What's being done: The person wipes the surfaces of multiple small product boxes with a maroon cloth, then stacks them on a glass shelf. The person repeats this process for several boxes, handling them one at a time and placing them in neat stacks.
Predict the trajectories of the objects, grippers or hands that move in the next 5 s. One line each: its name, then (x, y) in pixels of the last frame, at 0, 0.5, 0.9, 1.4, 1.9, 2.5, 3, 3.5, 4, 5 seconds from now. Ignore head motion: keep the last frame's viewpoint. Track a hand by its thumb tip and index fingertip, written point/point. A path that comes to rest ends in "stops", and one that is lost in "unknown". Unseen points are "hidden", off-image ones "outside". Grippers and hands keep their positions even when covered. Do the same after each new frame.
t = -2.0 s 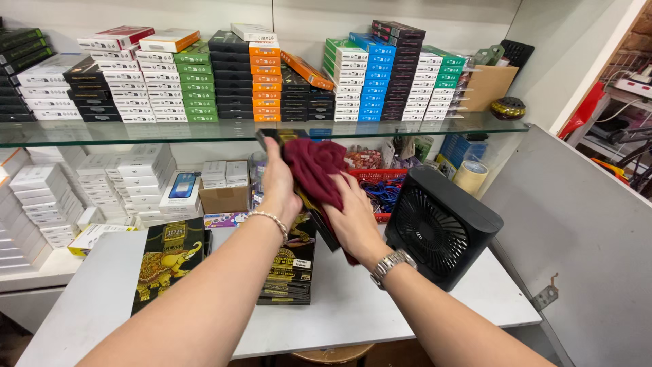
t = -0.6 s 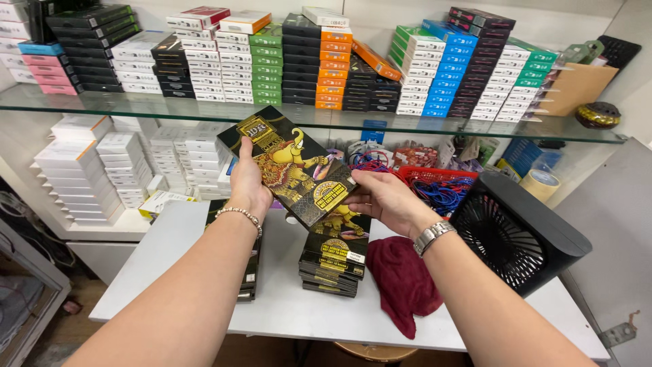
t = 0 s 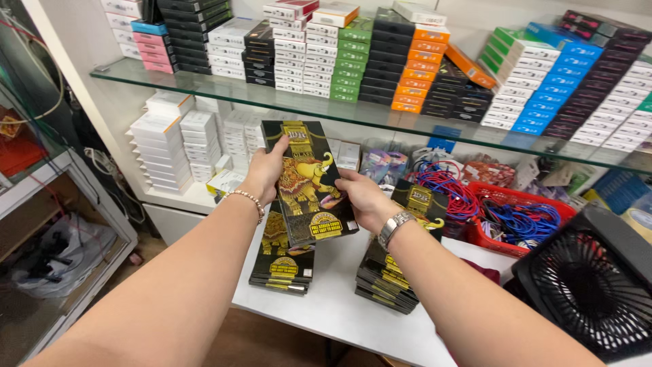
black and gold elephant box: (309, 181) (292, 227) (296, 230) (302, 207) (304, 222) (306, 169) (386, 124) (428, 144) (423, 197) (351, 245)
stack of black and gold elephant boxes: (282, 257) (282, 257) (290, 239) (298, 210) (301, 200) (300, 176) (409, 185) (478, 234) (439, 330) outside
left hand: (283, 139)/(284, 150) (281, 216)/(280, 208) (291, 212)/(298, 228) (292, 211)/(287, 191) (291, 235)/(290, 192) (297, 154)/(292, 159) (351, 89)/(349, 153) (393, 121)/(396, 147) (372, 161)/(402, 194) (292, 231)/(320, 234)
right hand: (338, 183)/(331, 176) (308, 237)/(315, 223) (303, 228)/(298, 235) (306, 223)/(305, 208) (307, 237)/(318, 209) (321, 169)/(316, 177) (425, 123)/(395, 143) (480, 139)/(438, 162) (481, 198)/(433, 206) (409, 259)/(375, 250)

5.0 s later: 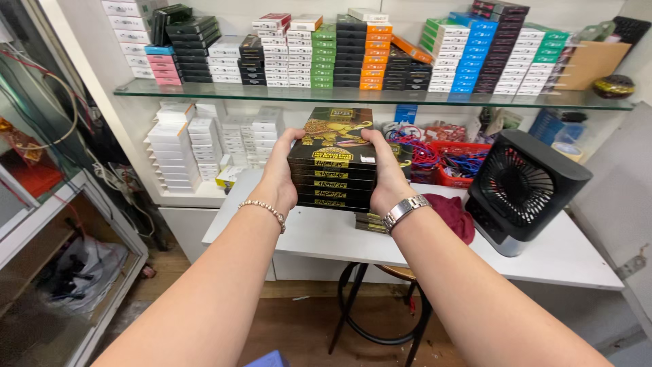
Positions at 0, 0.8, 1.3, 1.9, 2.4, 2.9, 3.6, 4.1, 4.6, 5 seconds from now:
black and gold elephant box: (334, 136) (311, 140) (313, 138) (311, 136) (318, 130) (333, 105) (374, 25) outside outside outside
stack of black and gold elephant boxes: (333, 163) (310, 166) (312, 164) (310, 163) (315, 157) (327, 131) (369, 50) outside outside outside
left hand: (300, 129)/(315, 140) (278, 134)/(290, 145) (280, 132)/(290, 142) (277, 129)/(290, 140) (284, 122)/(295, 132) (300, 96)/(313, 107) (350, 11)/(361, 29) outside outside outside
right hand: (365, 130)/(348, 140) (339, 132)/(324, 145) (343, 129)/(327, 142) (343, 126)/(324, 141) (351, 122)/(333, 135) (364, 97)/(341, 110) (397, 22)/(374, 33) outside outside outside

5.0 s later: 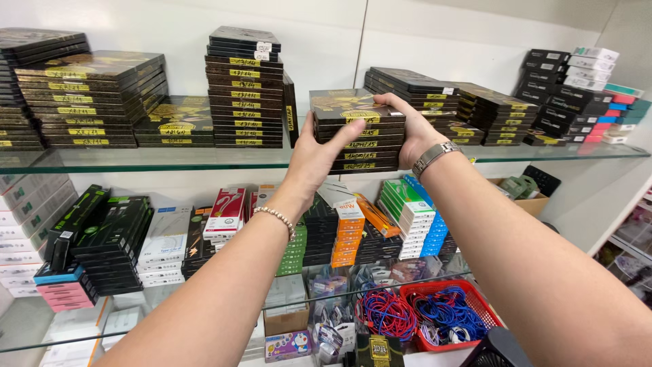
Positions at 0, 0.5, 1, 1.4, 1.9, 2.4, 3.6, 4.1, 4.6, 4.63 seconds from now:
maroon cloth: outside outside outside outside outside outside (421, 253) (386, 169) (380, 202) (381, 203)
black and gold elephant box: (354, 105) (335, 108) (330, 108) (329, 107) (329, 107) (329, 107) (329, 107) (329, 107) (318, 113) (319, 114)
stack of black and gold elephant boxes: (357, 133) (340, 130) (334, 129) (329, 126) (329, 126) (329, 126) (329, 126) (329, 126) (323, 133) (323, 134)
left hand: (355, 125)/(334, 109) (346, 140)/(317, 112) (337, 142)/(298, 124) (350, 175)/(336, 154) (425, 237)/(426, 243) outside/(464, 362) (426, 194)/(417, 207) (345, 138)/(336, 146) (334, 159)/(289, 123) (333, 160)/(289, 122)
right hand: (376, 93)/(369, 111) (352, 99)/(351, 111) (369, 99)/(347, 120) (396, 113)/(382, 124) (442, 224)/(432, 224) (478, 365)/(472, 366) (431, 223)/(438, 193) (385, 102)/(400, 77) (354, 147)/(352, 145) (354, 147)/(352, 145)

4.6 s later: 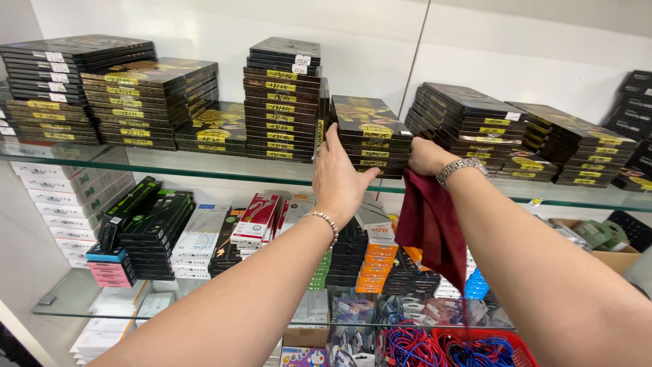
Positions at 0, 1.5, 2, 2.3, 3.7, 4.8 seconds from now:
maroon cloth: (430, 224) (469, 214) (420, 257) (409, 242) (354, 241) (336, 243)
black and gold elephant box: (369, 117) (388, 118) (377, 116) (378, 116) (385, 108) (385, 108)
stack of black and gold elephant boxes: (371, 140) (392, 142) (381, 139) (383, 137) (385, 129) (385, 129)
thin black box with yellow label: (323, 117) (323, 117) (323, 117) (323, 117) (331, 110) (342, 108)
left hand: (376, 171)/(331, 124) (380, 144)/(356, 125) (360, 124)/(340, 124) (361, 123)/(357, 144) (323, 138)/(322, 132) (337, 129)/(344, 121)
right hand: (406, 157)/(404, 154) (488, 142)/(487, 155) (424, 153)/(425, 146) (407, 165)/(397, 172) (349, 158)/(340, 154) (340, 152)/(325, 168)

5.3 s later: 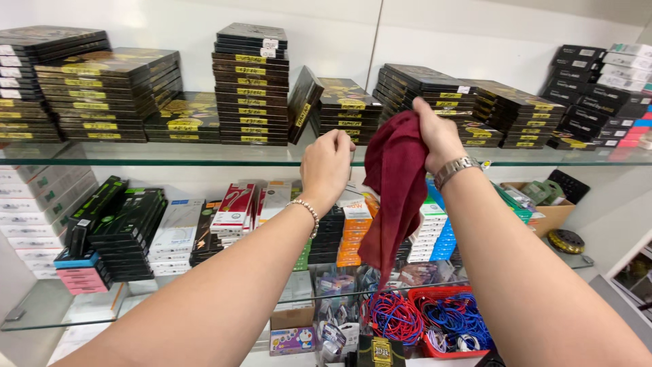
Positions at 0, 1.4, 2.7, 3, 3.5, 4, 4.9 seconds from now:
maroon cloth: (394, 189) (408, 210) (455, 197) (452, 201) (452, 182) (443, 177) (447, 183)
stack of black boxes with tiger cover: (424, 98) (424, 98) (424, 98) (424, 98) (434, 97) (431, 95) (440, 91)
left hand: (343, 133)/(350, 149) (387, 126)/(385, 139) (422, 135)/(414, 141) (424, 131)/(416, 133) (432, 83)/(413, 116) (424, 71)/(409, 98) (431, 74)/(422, 90)
right hand: (415, 99)/(405, 117) (411, 157)/(409, 152) (455, 130)/(448, 142) (454, 130)/(445, 142) (458, 115)/(448, 124) (456, 114)/(448, 120) (457, 121)/(452, 129)

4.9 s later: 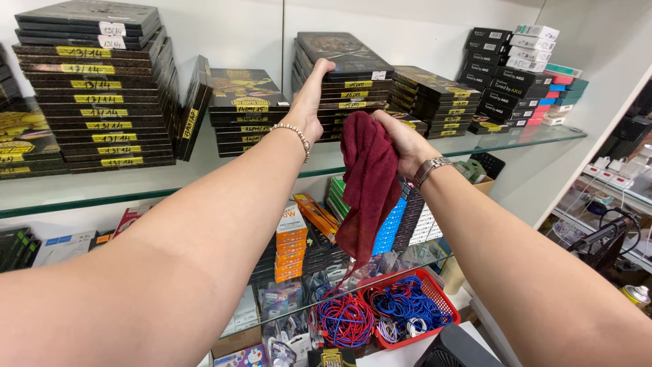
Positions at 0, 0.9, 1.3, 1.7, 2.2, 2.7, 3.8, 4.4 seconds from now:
maroon cloth: (367, 183) (441, 236) (460, 345) outside outside outside outside outside
stack of black boxes with tiger cover: (342, 84) (390, 117) (431, 181) (441, 277) (424, 341) outside outside outside
left hand: (335, 63)/(331, 81) (356, 102)/(366, 116) (385, 224)/(375, 178) (396, 337)/(387, 264) outside/(400, 347) outside outside outside
right hand: (370, 115)/(366, 124) (445, 118)/(407, 151) (479, 220)/(441, 229) (488, 315)/(452, 317) (469, 362)/outside outside outside outside

